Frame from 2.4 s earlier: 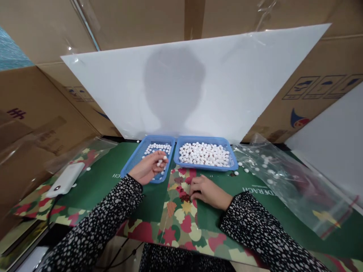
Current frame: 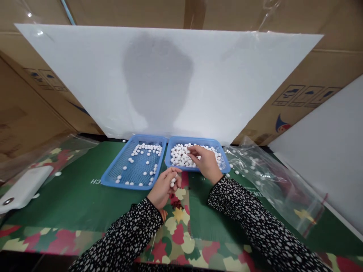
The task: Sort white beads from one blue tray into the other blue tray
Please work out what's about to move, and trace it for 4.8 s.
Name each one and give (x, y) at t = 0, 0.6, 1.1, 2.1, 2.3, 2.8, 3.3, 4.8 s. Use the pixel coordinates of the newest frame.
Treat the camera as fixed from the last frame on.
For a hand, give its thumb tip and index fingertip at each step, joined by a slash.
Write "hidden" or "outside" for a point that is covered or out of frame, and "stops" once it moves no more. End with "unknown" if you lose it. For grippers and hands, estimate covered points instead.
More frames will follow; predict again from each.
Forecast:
white bead: hidden (181, 175) (181, 177) (186, 180) (186, 180) (187, 180) (184, 176) hidden
left hand: (179, 171)/(181, 173) (184, 174)/(182, 176) (184, 174)/(182, 178) (188, 177)/(185, 180) (187, 178)/(184, 181) (188, 179)/(185, 184) (182, 171)/(177, 174) (180, 171)/(181, 179)
right hand: (190, 154)/(187, 150) (191, 188)/(190, 189) (191, 189)/(189, 192) (191, 181)/(191, 184) (190, 181)/(191, 183) (190, 181)/(191, 183) (185, 176)/(182, 173) (188, 198)/(189, 202)

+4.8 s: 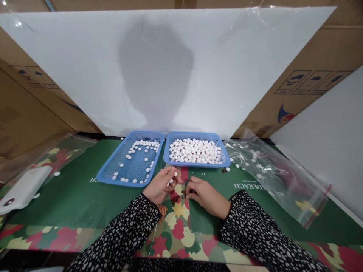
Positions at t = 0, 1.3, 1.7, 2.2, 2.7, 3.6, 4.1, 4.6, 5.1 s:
left hand: (178, 167)/(179, 175) (181, 172)/(177, 175) (181, 173)/(175, 176) (176, 168)/(178, 166) (180, 170)/(180, 169) (184, 175)/(179, 178) (184, 175)/(181, 179) (184, 174)/(180, 179) (173, 167)/(173, 170)
right hand: (188, 194)/(188, 197) (185, 175)/(181, 172) (183, 176)/(177, 174) (184, 157)/(181, 151) (187, 191)/(183, 198) (186, 177)/(187, 179) (187, 177)/(188, 180) (186, 176)/(184, 172) (189, 159)/(184, 153)

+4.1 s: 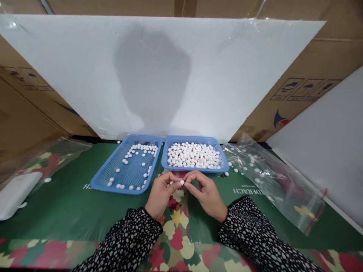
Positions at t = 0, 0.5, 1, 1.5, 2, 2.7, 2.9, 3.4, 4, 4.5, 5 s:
white bead: hidden hidden hidden (176, 176) (175, 175) (183, 182) (182, 182) (180, 183) hidden hidden hidden
left hand: (183, 181)/(180, 185) (183, 180)/(179, 185) (172, 172)/(171, 176) (178, 175)/(177, 174) (178, 174)/(177, 175) (186, 182)/(184, 183) (185, 183)/(184, 183) (183, 182)/(181, 182) (174, 176)/(172, 172) (180, 178)/(178, 175) (181, 178)/(182, 177)
right hand: (187, 183)/(187, 186) (185, 182)/(183, 178) (188, 164)/(183, 158) (185, 194)/(184, 194) (187, 186)/(188, 191) (187, 179)/(186, 180) (186, 180)/(185, 180) (183, 185)/(180, 183) (185, 156)/(182, 148) (182, 205)/(182, 210) (186, 182)/(185, 182)

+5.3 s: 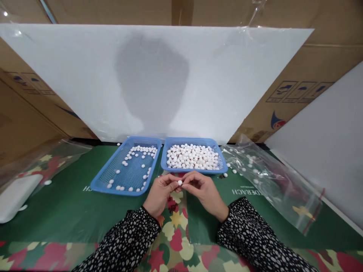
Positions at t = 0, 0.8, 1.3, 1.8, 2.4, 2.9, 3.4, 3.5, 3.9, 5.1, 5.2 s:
white bead: hidden hidden hidden hidden (146, 167) (153, 173) (171, 187) (172, 184) (171, 187) (175, 189) (176, 189)
left hand: (182, 182)/(182, 182) (146, 171)/(149, 171) (148, 182)/(152, 172) (151, 173)/(151, 172) (148, 167)/(151, 166) (156, 176)/(160, 175) (173, 188)/(173, 187) (172, 184)/(175, 185) (171, 186)/(172, 184) (177, 188)/(175, 189) (177, 189)/(175, 189)
right hand: (184, 186)/(185, 187) (184, 160)/(177, 155) (196, 177)/(192, 176) (191, 187)/(184, 187) (185, 196)/(178, 197) (185, 195)/(180, 196) (181, 204)/(181, 206) (179, 206)/(178, 207) (181, 196)/(182, 198) (179, 193)/(179, 194) (179, 193)/(179, 194)

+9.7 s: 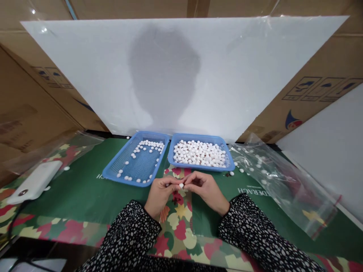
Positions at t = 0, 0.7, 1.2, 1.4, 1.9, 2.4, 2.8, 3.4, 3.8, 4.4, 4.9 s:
white bead: hidden (166, 182) (172, 177) (174, 176) (178, 179) (180, 182) (181, 184) (184, 184) (182, 179) (182, 180) (190, 179)
left hand: (182, 185)/(184, 182) (179, 179)/(171, 173) (172, 178)/(176, 183) (176, 178)/(179, 171) (180, 179)/(179, 177) (182, 182)/(182, 181) (183, 184)/(183, 182) (184, 184)/(183, 184) (181, 179)/(182, 177) (181, 181)/(182, 179) (166, 181)/(169, 181)
right hand: (185, 186)/(186, 186) (182, 183)/(177, 181) (182, 193)/(181, 196) (179, 203)/(179, 201) (189, 181)/(189, 181) (186, 184)/(186, 185) (186, 185)/(186, 187) (185, 182)/(186, 183) (186, 178)/(184, 180) (184, 184)/(181, 180) (191, 180)/(191, 180)

